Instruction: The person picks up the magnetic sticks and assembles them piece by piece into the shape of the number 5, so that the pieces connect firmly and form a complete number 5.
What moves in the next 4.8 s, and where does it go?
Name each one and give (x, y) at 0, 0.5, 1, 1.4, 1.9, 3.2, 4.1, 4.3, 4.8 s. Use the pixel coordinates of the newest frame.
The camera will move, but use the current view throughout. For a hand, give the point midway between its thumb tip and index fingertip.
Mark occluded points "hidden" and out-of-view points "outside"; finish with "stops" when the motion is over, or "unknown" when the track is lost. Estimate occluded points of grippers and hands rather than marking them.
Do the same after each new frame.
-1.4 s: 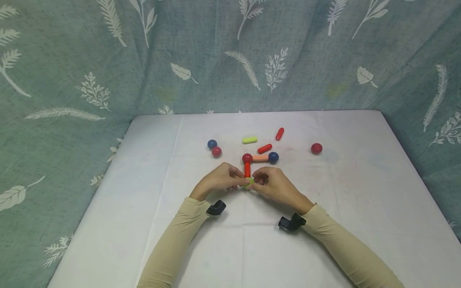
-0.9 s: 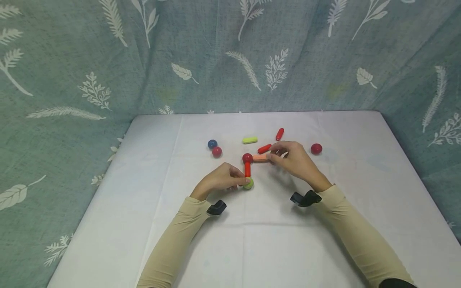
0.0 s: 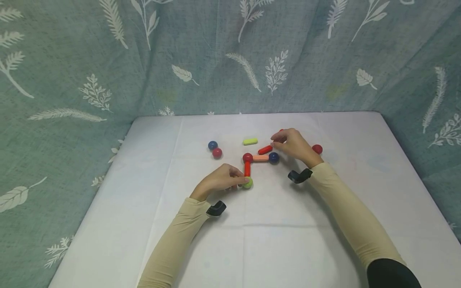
red magnetic stick: (265, 150) (264, 150) (264, 149) (267, 146) (268, 148) (265, 173) (262, 180) stops
right hand: (264, 143) (260, 147) (259, 149) (262, 147) (264, 149) (261, 174) (257, 180) stops

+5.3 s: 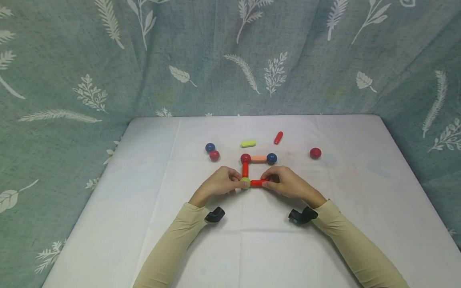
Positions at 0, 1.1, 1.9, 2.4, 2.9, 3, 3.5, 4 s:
red magnetic ball: (316, 153) (316, 153) (316, 153) (315, 153) (314, 153) (312, 153) (301, 154) (290, 160)
right hand: (253, 183) (291, 145) (308, 147) (306, 152) (304, 152) (303, 152) (292, 154) (281, 161)

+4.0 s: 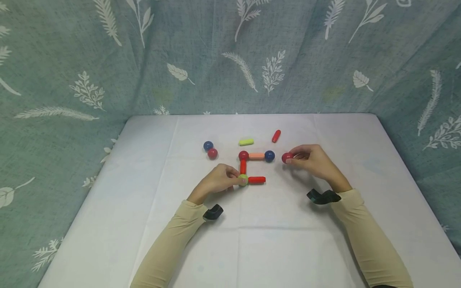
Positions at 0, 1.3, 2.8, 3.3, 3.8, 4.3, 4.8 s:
red magnetic ball: (287, 158) (273, 177) stops
left hand: (234, 180) (235, 180) (236, 178) (235, 179) (227, 162) (228, 129) (230, 130)
right hand: (279, 159) (265, 178) stops

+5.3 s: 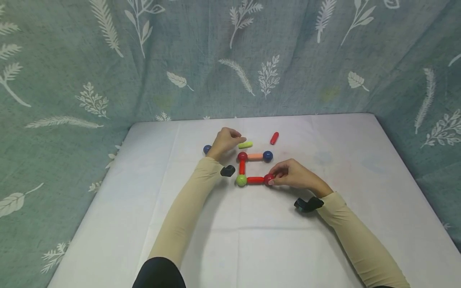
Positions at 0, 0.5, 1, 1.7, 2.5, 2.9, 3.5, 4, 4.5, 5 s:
yellow-green magnetic stick: (246, 145) (246, 145) (245, 142) (240, 141) (246, 155) (249, 166) (262, 184) (264, 189) (266, 191) (268, 192)
left hand: (234, 139) (236, 145) (234, 145) (231, 142) (238, 155) (241, 167) (252, 184) (255, 189) (256, 191) (259, 192)

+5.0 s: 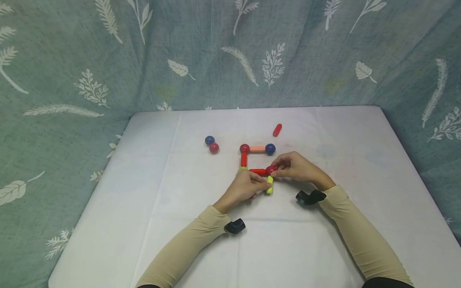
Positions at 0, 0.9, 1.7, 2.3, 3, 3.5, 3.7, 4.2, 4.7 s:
left hand: (261, 185) (262, 186) (257, 183) (209, 137) (202, 144) (205, 149) stops

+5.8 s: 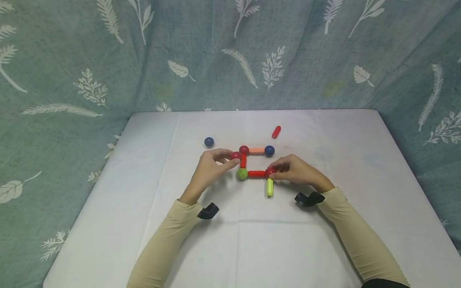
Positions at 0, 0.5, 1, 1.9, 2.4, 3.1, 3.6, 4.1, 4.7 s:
red magnetic ball: (236, 158) (251, 173) (259, 186) (265, 199) (268, 200) (270, 201) (270, 199) stops
left hand: (228, 158) (243, 174) (251, 187) (258, 201) (259, 201) (261, 202) stops
right hand: (260, 175) (260, 175) (260, 175) (260, 175) (260, 175) (261, 175) (261, 173) (264, 170) (267, 185)

